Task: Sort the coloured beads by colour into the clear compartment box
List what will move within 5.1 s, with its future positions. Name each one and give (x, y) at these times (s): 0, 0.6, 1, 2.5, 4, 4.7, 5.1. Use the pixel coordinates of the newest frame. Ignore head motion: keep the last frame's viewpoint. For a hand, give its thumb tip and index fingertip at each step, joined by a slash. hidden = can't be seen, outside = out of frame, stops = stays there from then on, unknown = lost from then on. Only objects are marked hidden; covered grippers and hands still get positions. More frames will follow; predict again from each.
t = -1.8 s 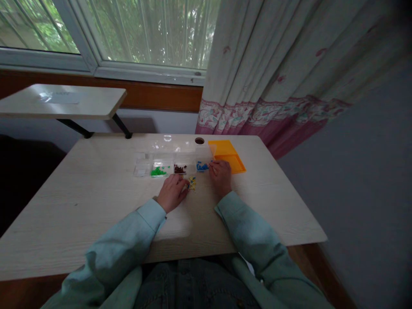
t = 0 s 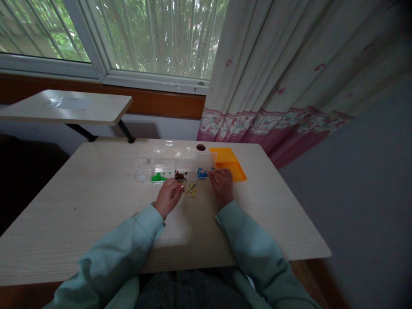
left hand: (183, 186)/(183, 191) (185, 189)/(186, 188) (189, 196)/(193, 188) (195, 193)/(194, 190) (190, 186)/(189, 187) (187, 182)/(183, 180) (187, 182)/(184, 179)
right hand: (209, 174)/(207, 173) (212, 173)/(210, 171) (210, 174)/(209, 172) (209, 174)/(207, 174) (208, 175)/(206, 175) (190, 190)/(186, 185) (190, 191)/(185, 186)

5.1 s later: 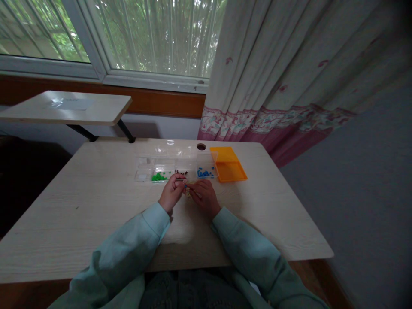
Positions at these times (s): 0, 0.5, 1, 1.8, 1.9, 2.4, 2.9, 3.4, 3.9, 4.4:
left hand: (187, 181)/(185, 179) (188, 183)/(186, 180) (183, 180)/(183, 178) (192, 193)/(193, 183) (193, 195)/(195, 182) (193, 195)/(193, 189) (189, 193)/(189, 189) (187, 189)/(188, 188) stops
right hand: (190, 191)/(185, 186) (190, 191)/(186, 188) (212, 173)/(212, 171) (213, 173)/(211, 171) (213, 173)/(210, 171) (213, 173)/(210, 171) (212, 173)/(209, 172) (202, 181)/(200, 180) (193, 191)/(191, 189) (192, 191)/(191, 191)

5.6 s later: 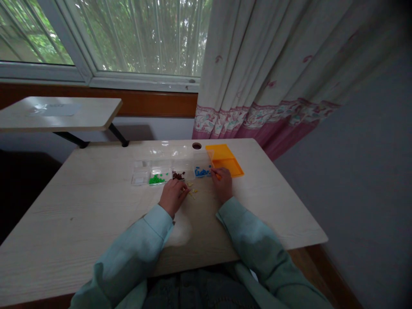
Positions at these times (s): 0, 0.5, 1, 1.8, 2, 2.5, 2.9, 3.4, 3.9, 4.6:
pile of yellow beads: (191, 189) (191, 189) (191, 189) (191, 189) (191, 189) (191, 189) (191, 189) (191, 189) (184, 193) (181, 193)
small green bead: hidden hidden hidden hidden (188, 185) (185, 181) (163, 174) hidden hidden hidden
left hand: (188, 190)/(185, 190) (183, 184)/(183, 189) (185, 184)/(183, 192) (187, 187)/(190, 190) (187, 186)/(189, 190) (184, 183)/(186, 182) (162, 178)/(163, 174) (165, 183)/(163, 182) (181, 197)/(182, 193) (184, 200)/(178, 194)
right hand: (211, 171)/(209, 170) (193, 186)/(189, 184) (189, 192)/(186, 189) (193, 187)/(189, 186) (192, 188)/(189, 187) (196, 186)/(191, 181) (195, 191)/(191, 189) (198, 189)/(194, 188) (194, 195)/(193, 195) (186, 193)/(186, 194)

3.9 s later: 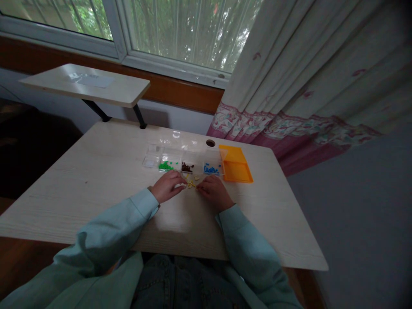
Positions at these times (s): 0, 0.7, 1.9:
left hand: (185, 187)/(187, 184) (188, 190)/(184, 184) (179, 179)/(176, 186)

